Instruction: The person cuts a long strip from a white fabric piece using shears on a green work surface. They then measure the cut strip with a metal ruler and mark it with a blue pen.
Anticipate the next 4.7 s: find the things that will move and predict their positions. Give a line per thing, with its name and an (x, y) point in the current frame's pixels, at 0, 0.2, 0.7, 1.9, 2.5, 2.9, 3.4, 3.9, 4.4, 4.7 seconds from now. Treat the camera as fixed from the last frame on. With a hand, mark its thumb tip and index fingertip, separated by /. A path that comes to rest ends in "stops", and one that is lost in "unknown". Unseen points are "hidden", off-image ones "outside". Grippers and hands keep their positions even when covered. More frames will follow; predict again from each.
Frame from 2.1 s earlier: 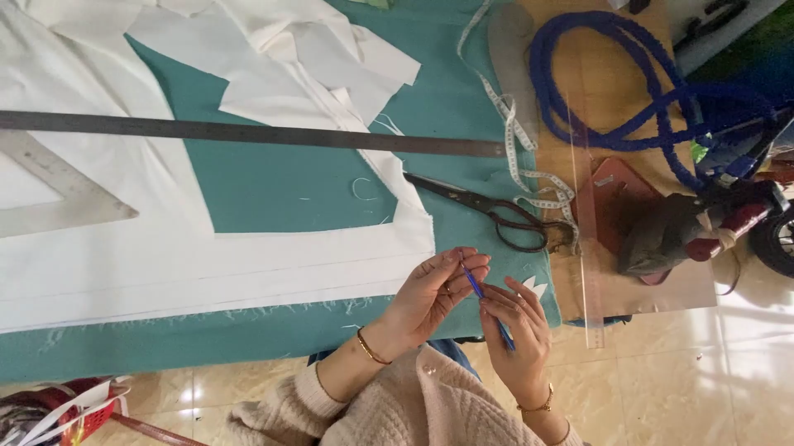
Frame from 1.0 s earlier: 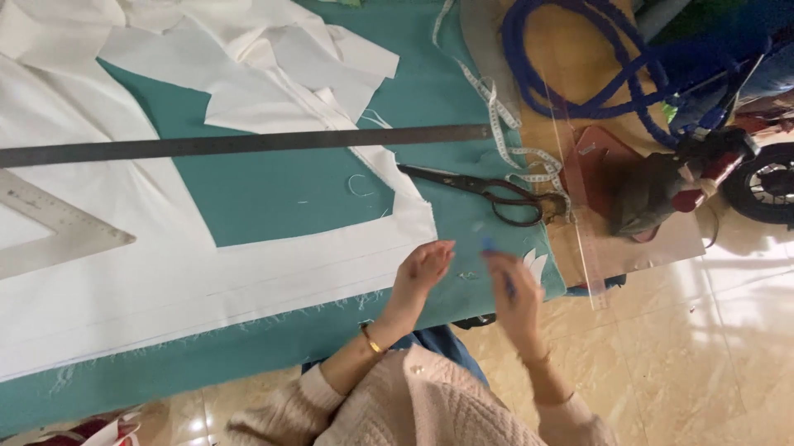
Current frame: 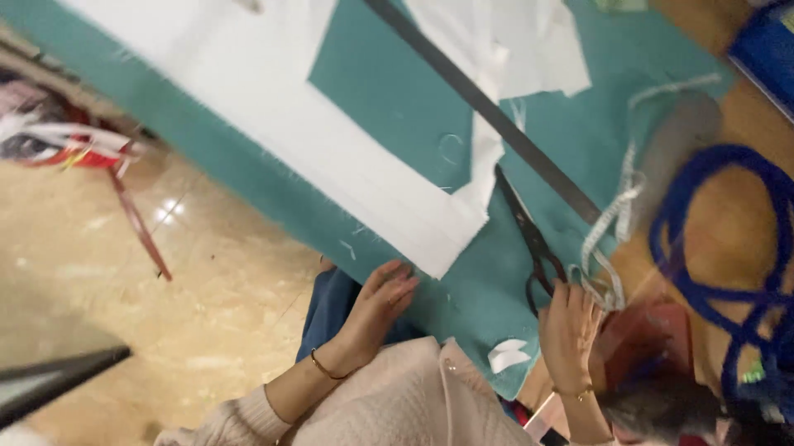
large black shears: (531, 235) (531, 239) (580, 267) (493, 303) (495, 302) (474, 287) (465, 287) (434, 267) (426, 255) (409, 248)
narrow frayed white fabric strip: hidden hidden hidden (315, 179) (314, 181) (314, 181) (315, 182) (322, 178) (330, 185) (333, 185)
left hand: (402, 280)/(403, 261) (401, 274)/(406, 257) (432, 264)/(426, 283) (436, 268)/(438, 280) (436, 267)/(437, 282) (439, 270)/(440, 283) (440, 270)/(441, 284) (444, 271)/(444, 286) (446, 274)/(446, 290) (448, 274)/(445, 293)
right hand: (553, 307)/(555, 282) (554, 307)/(560, 287) (585, 333)/(604, 309) (518, 320)/(501, 294) (515, 325)/(498, 296) (495, 296)/(481, 282) (484, 296)/(472, 287) (459, 272)/(460, 287) (444, 262)/(455, 274) (432, 252)/(447, 266)

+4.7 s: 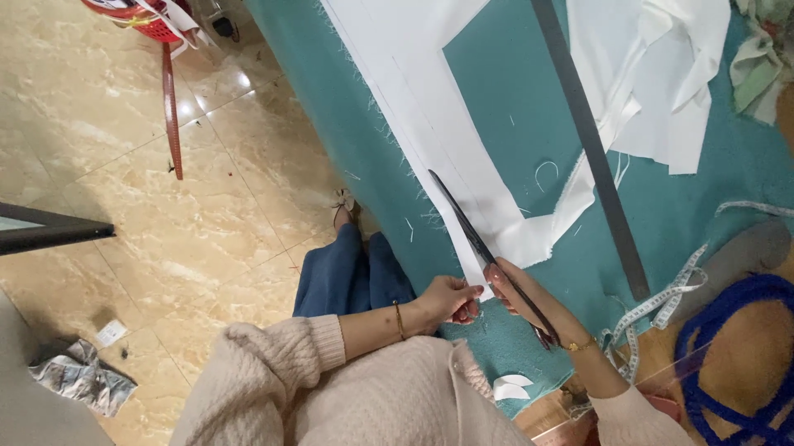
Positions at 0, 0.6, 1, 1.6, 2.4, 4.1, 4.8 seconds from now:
large black shears: (485, 254) (472, 228) (464, 214) (451, 187) (424, 144) (392, 71) (395, 72)
narrow frayed white fabric strip: (411, 159) (406, 147) (402, 135) (398, 127) (400, 128) hidden (386, 111)
left hand: (485, 290)/(475, 306) (486, 296)/(479, 310) (488, 299)/(479, 312) (493, 303)/(482, 319) (498, 317)/(486, 332) unknown
right hand: (488, 264)/(493, 283) (475, 235)/(475, 258) (466, 218)/(464, 241) (451, 193)/(457, 217) (425, 147)/(428, 178) (391, 63)/(397, 105) (398, 60)/(391, 83)

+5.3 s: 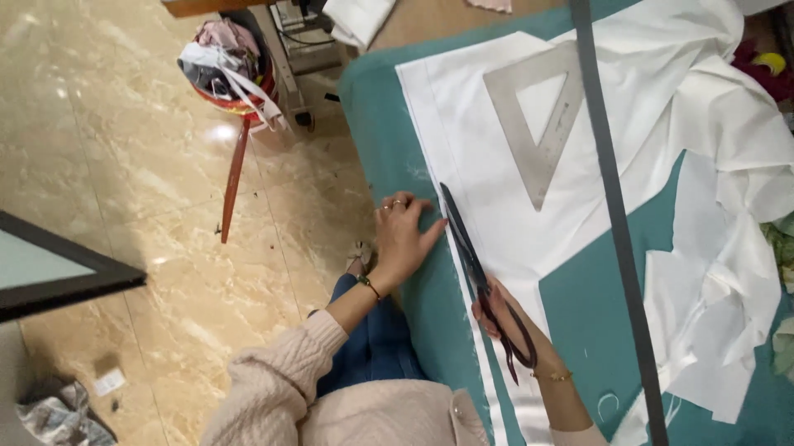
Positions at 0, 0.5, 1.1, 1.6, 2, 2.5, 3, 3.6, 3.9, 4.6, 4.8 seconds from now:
large black shears: (480, 280) (474, 267) (468, 244) (463, 225) (460, 204) (455, 185) (445, 160) (438, 152) (437, 151) stops
narrow frayed white fabric strip: (466, 297) (462, 275) (463, 273) (461, 266) (461, 258) (458, 253) (457, 250) stops
right hand: (491, 289)/(467, 270) (482, 281)/(468, 262) (472, 251)/(451, 244) (468, 230)/(450, 242) (463, 203)/(450, 225) (455, 181)/(449, 207) (446, 160)/(439, 190) (437, 153)/(430, 181) (436, 148)/(428, 180) (436, 146)/(422, 175) (434, 148)/(421, 176)

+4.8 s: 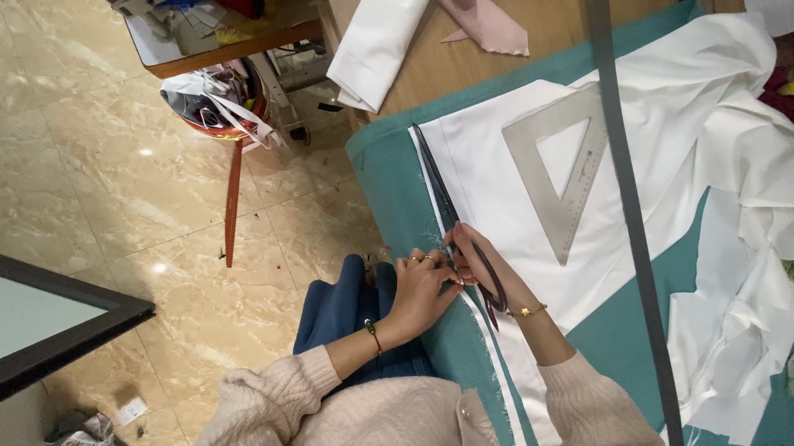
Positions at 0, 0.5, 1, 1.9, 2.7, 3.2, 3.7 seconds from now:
large black shears: (452, 219) (454, 222) (592, 348) outside outside outside outside
narrow frayed white fabric strip: (481, 322) (484, 327) (513, 419) outside hidden hidden hidden
left hand: (459, 290)/(455, 287) (459, 290)/(455, 290) (507, 432)/(504, 437) outside outside outside outside
right hand: (456, 223)/(442, 244) (454, 227)/(443, 249) (591, 375)/(569, 371) outside outside outside outside

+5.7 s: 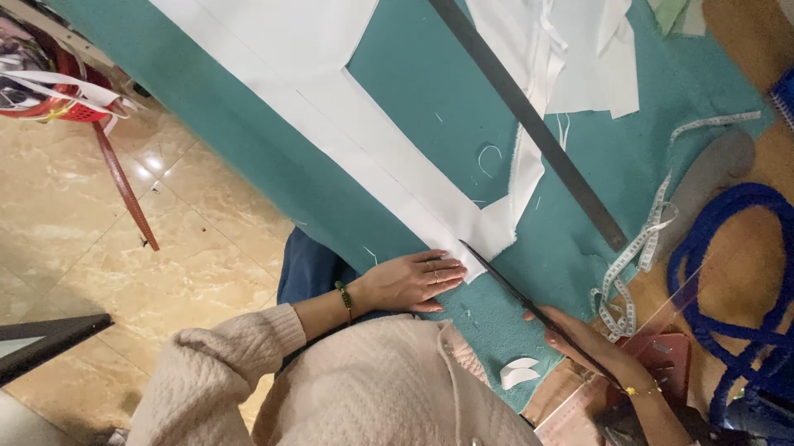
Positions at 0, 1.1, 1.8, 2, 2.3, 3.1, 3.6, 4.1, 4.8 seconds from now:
large black shears: (531, 307) (503, 281) (491, 265) (492, 264) (470, 246) (454, 227) (437, 210) (412, 188) (396, 175)
left hand: (440, 311)/(462, 279) (444, 310)/(461, 281) (443, 310)/(459, 281) (443, 309)/(458, 282) (442, 310)/(458, 282) (437, 316)/(457, 284) (440, 320)/(460, 289) (445, 323)/(468, 293) (340, 192)/(325, 142)
right hand: (556, 305)/(542, 309) (507, 302)/(501, 296) (494, 288)/(491, 284) (495, 284)/(495, 273) (470, 264)/(472, 261) (460, 243)/(465, 256) (444, 226)/(451, 241) (416, 203)/(427, 217) (399, 189)/(409, 203)

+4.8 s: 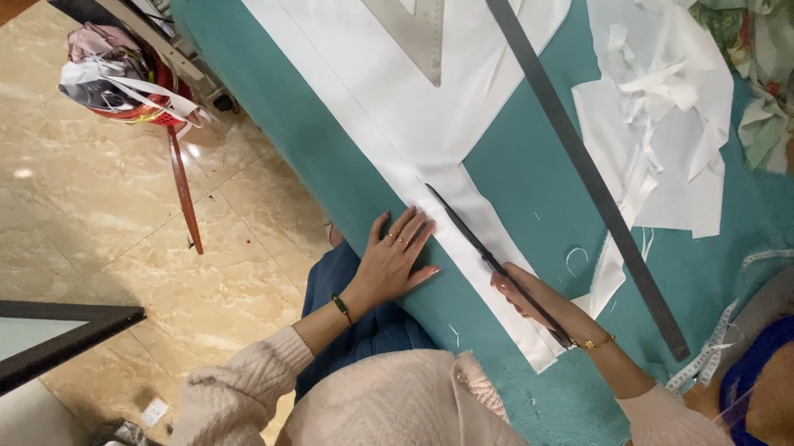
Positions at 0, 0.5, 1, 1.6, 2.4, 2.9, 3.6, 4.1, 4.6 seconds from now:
large black shears: (491, 260) (485, 253) (468, 235) (454, 216) (461, 223) (492, 249) (498, 242) (461, 225) (460, 230)
left hand: (441, 271)/(436, 223) (438, 267)/(436, 222) (432, 274)/(436, 225) (418, 274)/(433, 228) (414, 259)/(426, 229) (379, 186)/(379, 181) (410, 192)/(416, 203) (409, 198)/(407, 214) (409, 199)/(408, 213)
right hand: (494, 275)/(499, 287) (487, 266)/(495, 281) (472, 245)/(480, 265) (457, 228)/(468, 246) (471, 242)/(458, 245) (511, 271)/(491, 249) (521, 262)/(496, 249) (472, 241)/(449, 230) (465, 250)/(448, 236)

